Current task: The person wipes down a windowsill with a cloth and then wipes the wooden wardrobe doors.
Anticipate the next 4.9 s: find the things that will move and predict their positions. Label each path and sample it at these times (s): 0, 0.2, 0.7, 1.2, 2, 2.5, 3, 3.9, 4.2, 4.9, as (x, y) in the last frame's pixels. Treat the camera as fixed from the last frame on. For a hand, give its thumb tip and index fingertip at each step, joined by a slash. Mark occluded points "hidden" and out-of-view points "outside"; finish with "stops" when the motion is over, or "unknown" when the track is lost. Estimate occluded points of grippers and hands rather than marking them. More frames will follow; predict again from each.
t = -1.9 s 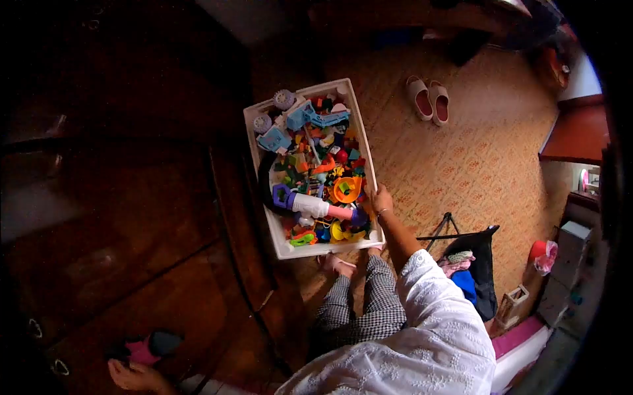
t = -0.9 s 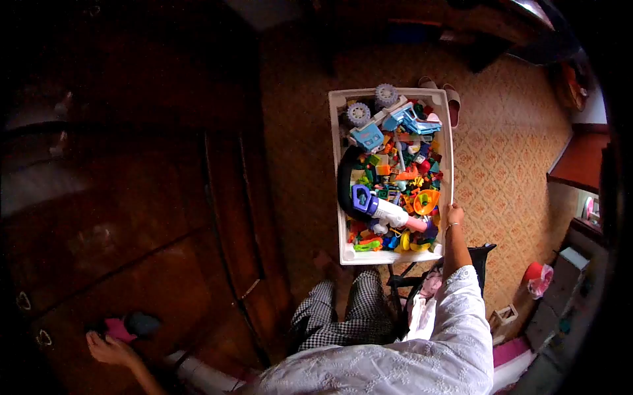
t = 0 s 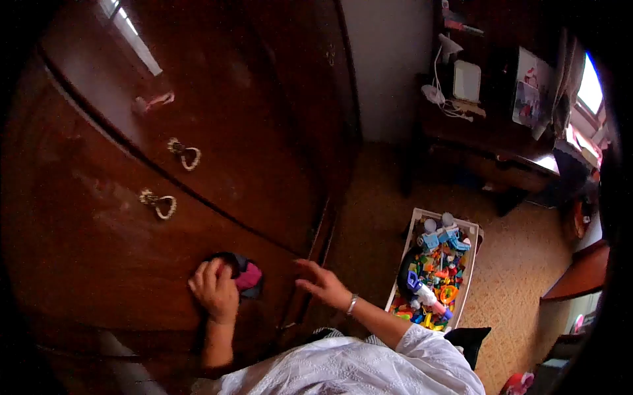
pink and grey cloth: (240, 275) (236, 267) (283, 191) (249, 40) outside hidden outside (320, 96) (322, 80) (316, 175)
left hand: (222, 275)/(224, 267) (235, 277)/(235, 270) (271, 226)/(278, 219) (267, 137)/(262, 118) (262, 111)/(261, 96) (263, 128)/(261, 115) unknown
right hand: (300, 283)/(298, 263) (253, 281)/(249, 256) (302, 178)/(294, 166) (229, 60)/(221, 33) outside unknown

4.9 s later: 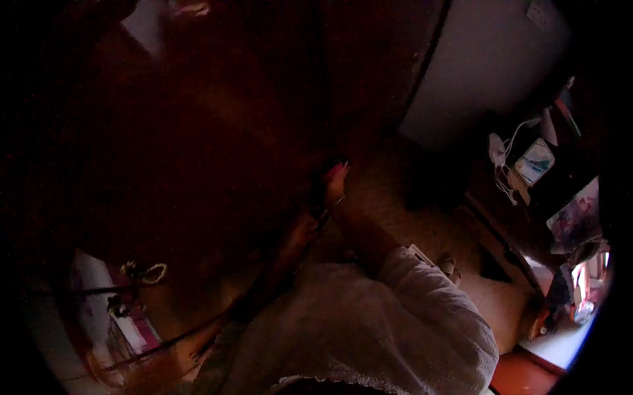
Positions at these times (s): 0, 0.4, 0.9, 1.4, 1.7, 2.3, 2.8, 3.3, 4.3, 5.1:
pink and grey cloth: (334, 173) (304, 208) (86, 272) hidden (46, 335) hidden hidden hidden hidden hidden
left hand: (307, 219)/(309, 213) (278, 250)/(283, 247) (230, 306)/(238, 291) (92, 376)/(80, 376) unknown
right hand: (332, 165)/(341, 157) (306, 198)/(297, 194) (84, 303)/(55, 196) unknown

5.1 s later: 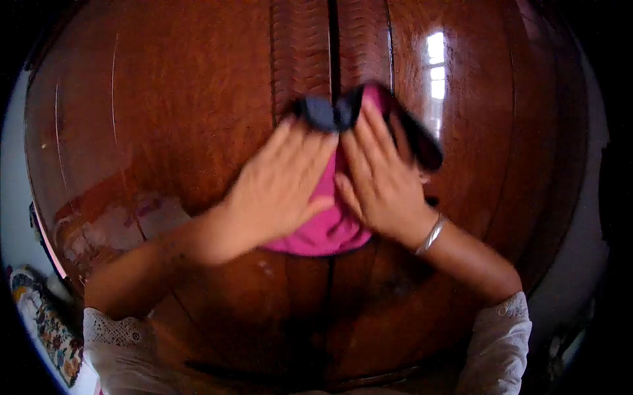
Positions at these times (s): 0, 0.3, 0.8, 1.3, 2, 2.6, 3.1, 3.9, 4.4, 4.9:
pink and grey cloth: (334, 178) (351, 217) (279, 157) (220, 149) (344, 288) (401, 272) (360, 326) (242, 266) (167, 238) (127, 164)
left hand: (339, 206)/(345, 145) (334, 230)/(351, 180) (262, 152)/(254, 92) (196, 122)/(173, 78) (337, 296)/(330, 269) (394, 283)/(392, 256) (347, 334)/(347, 322) (233, 263)/(220, 233) (158, 230)/(140, 200) (114, 155)/(105, 128)
right hand: (355, 183)/(362, 137) (369, 213)/(370, 167) (277, 131)/(273, 82) (200, 99)/(195, 60) (349, 289)/(347, 270) (401, 264)/(405, 244) (367, 326)/(365, 313) (241, 258)/(231, 231) (164, 225)/(151, 197) (119, 153)/(115, 124)

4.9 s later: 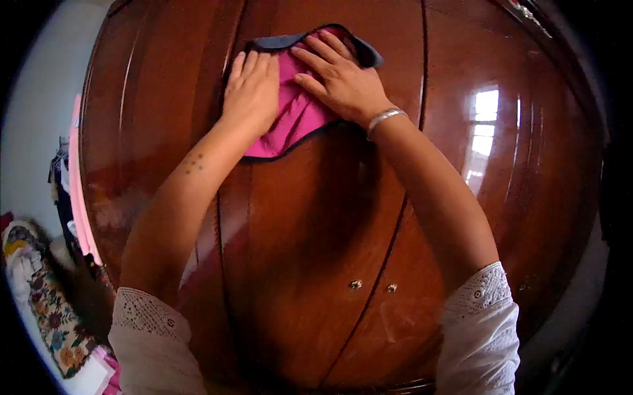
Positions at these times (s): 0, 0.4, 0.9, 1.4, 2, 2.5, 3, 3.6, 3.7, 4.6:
pink and grey cloth: (295, 97) (434, 98) (434, 64) (324, 31) (251, 68) (243, 131) (218, 225) (171, 151) (163, 124) (122, 80)
left hand: (276, 82)/(278, 51) (441, 82)/(440, 53) (442, 46)/(431, 22) outside (246, 31)/(242, 12) (250, 134)/(244, 101) (226, 230)/(211, 207) (171, 145)/(159, 123) (165, 118)/(154, 97) (121, 68)/(119, 57)
right hand: (301, 80)/(300, 51) (448, 82)/(454, 58) (459, 59)/(447, 39) (336, 10)/outside (254, 29)/(262, 6) (257, 137)/(254, 104) (224, 226)/(209, 201) (173, 141)/(164, 117) (166, 114)/(160, 92) (119, 68)/(117, 53)

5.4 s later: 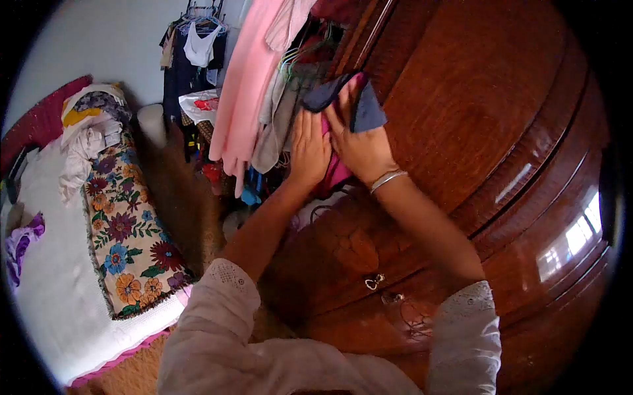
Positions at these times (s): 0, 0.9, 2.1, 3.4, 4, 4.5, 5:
pink and grey cloth: (334, 128) (315, 279) outside hidden hidden hidden hidden
left hand: (329, 135)/(316, 106) (317, 277)/(314, 266) outside unknown
right hand: (332, 133)/(330, 101) (307, 264)/(304, 260) outside unknown

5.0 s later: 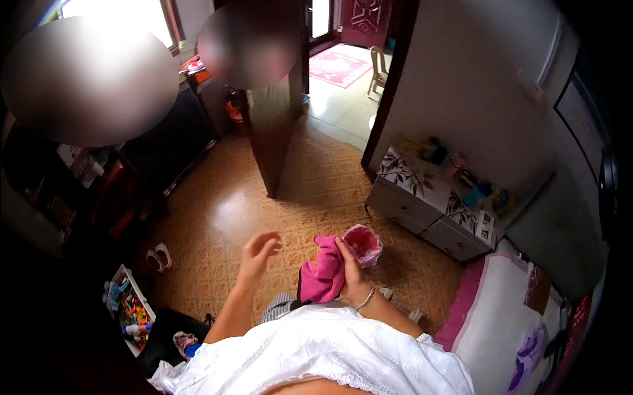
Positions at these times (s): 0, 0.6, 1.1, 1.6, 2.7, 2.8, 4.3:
pink and grey cloth: (322, 273) (301, 159) (285, 114) (303, 83) (319, 49) (323, 45) (346, 28)
dark wooden room door with lever handle: (269, 114) (269, 114) (250, 51) (241, 58) (271, 38) (271, 38) hidden
left hand: (274, 240)/(278, 233) (266, 115)/(265, 112) (253, 109)/(249, 106) (233, 124)/(228, 124) (317, 65)/(319, 67) (324, 64)/(325, 66) (338, 44)/(339, 45)
right hand: (339, 238)/(322, 241) (307, 144)/(299, 148) (285, 106)/(280, 113) (300, 76)/(295, 84) (318, 45)/(314, 50) (323, 40)/(321, 47) (345, 24)/(345, 30)

